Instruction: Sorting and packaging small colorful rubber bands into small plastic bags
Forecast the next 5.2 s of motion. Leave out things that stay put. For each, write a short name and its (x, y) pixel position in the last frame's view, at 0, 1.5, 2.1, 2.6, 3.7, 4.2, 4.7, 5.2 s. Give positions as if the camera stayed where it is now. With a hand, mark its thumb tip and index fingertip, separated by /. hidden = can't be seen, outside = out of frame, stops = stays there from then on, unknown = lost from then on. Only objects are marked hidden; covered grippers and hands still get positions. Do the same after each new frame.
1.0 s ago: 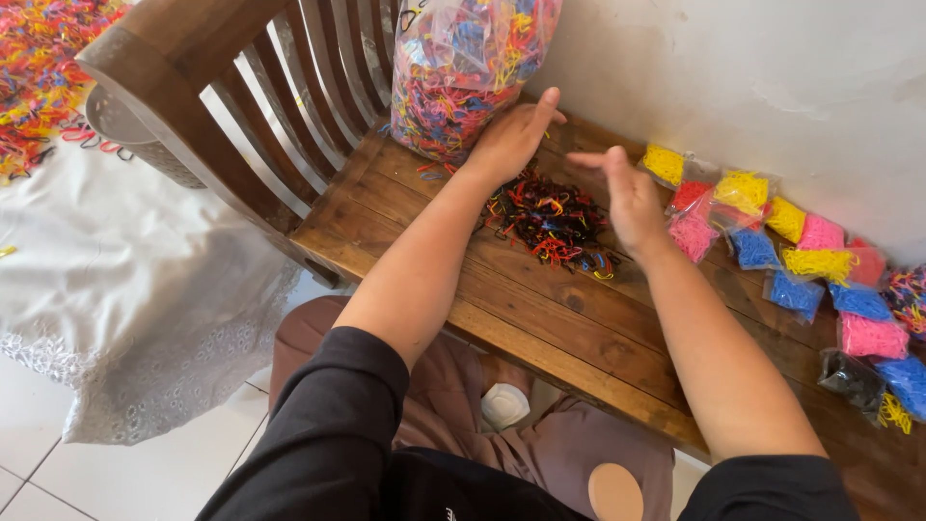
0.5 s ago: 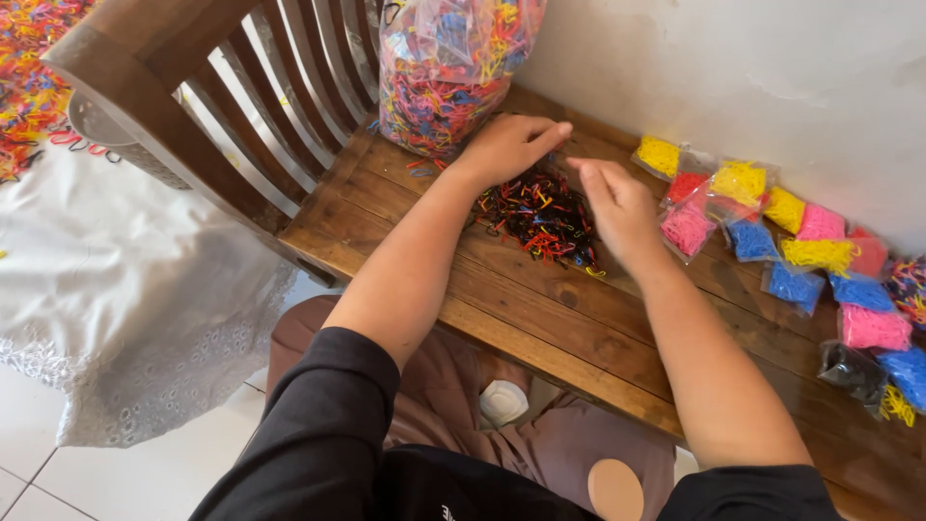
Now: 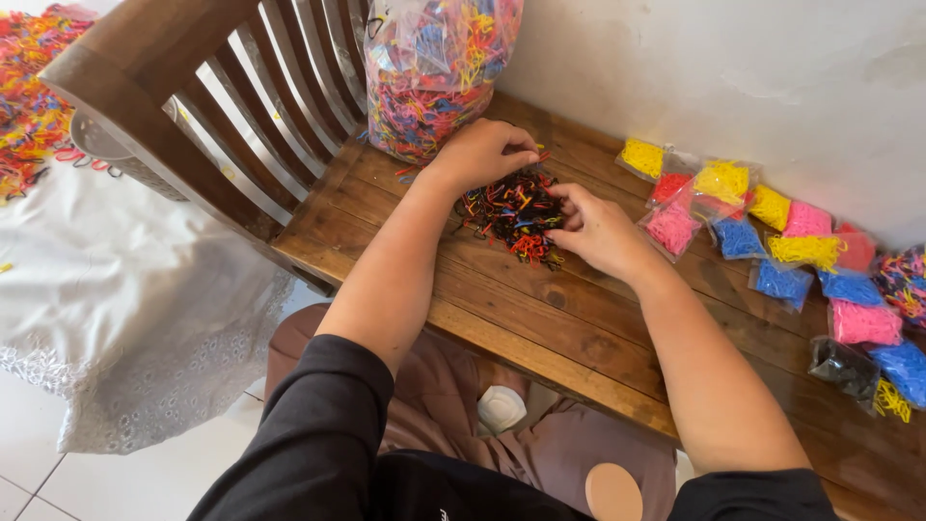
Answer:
single pink rubber band: hidden hidden hidden (491, 193) (525, 204) (523, 202) (523, 196) (430, 203)
left hand: (534, 157)/(537, 156) (503, 211)/(504, 203) (479, 192)/(478, 187) (483, 194)/(483, 189) (517, 211)/(519, 202) (519, 210)/(527, 185) (510, 195)/(516, 188) (582, 285)/(593, 281)
right hand: (550, 238)/(553, 192) (559, 192)/(551, 185) (551, 195)/(544, 185) (544, 200)/(537, 184) (536, 204)/(531, 200) (530, 207)/(528, 198) (538, 200)/(537, 195) (535, 204)/(539, 201)

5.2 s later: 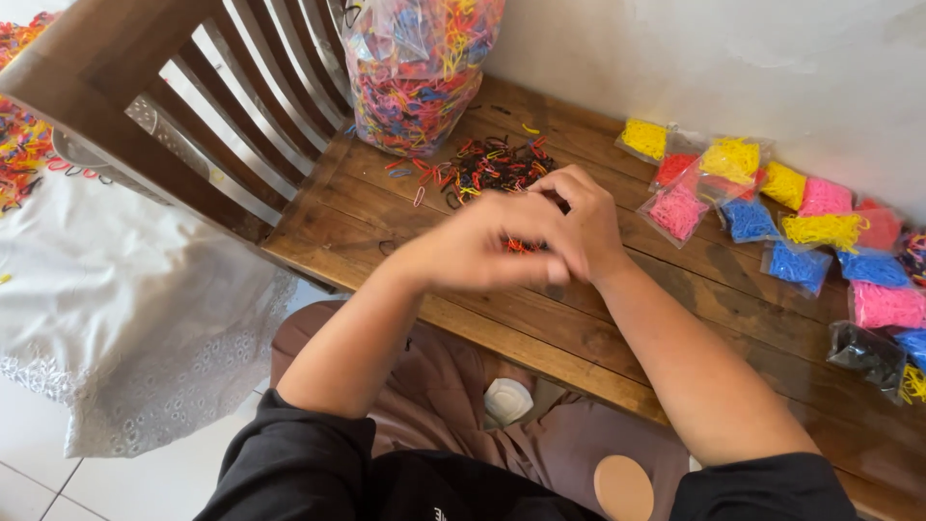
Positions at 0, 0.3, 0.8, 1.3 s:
left hand: (574, 279)/(586, 274) (537, 509)/(604, 520) (523, 225)/(533, 180) (505, 166)/(515, 146)
right hand: (532, 193)/(535, 191) (535, 194)/(535, 197) (548, 189)/(550, 187) (554, 186)/(557, 181)

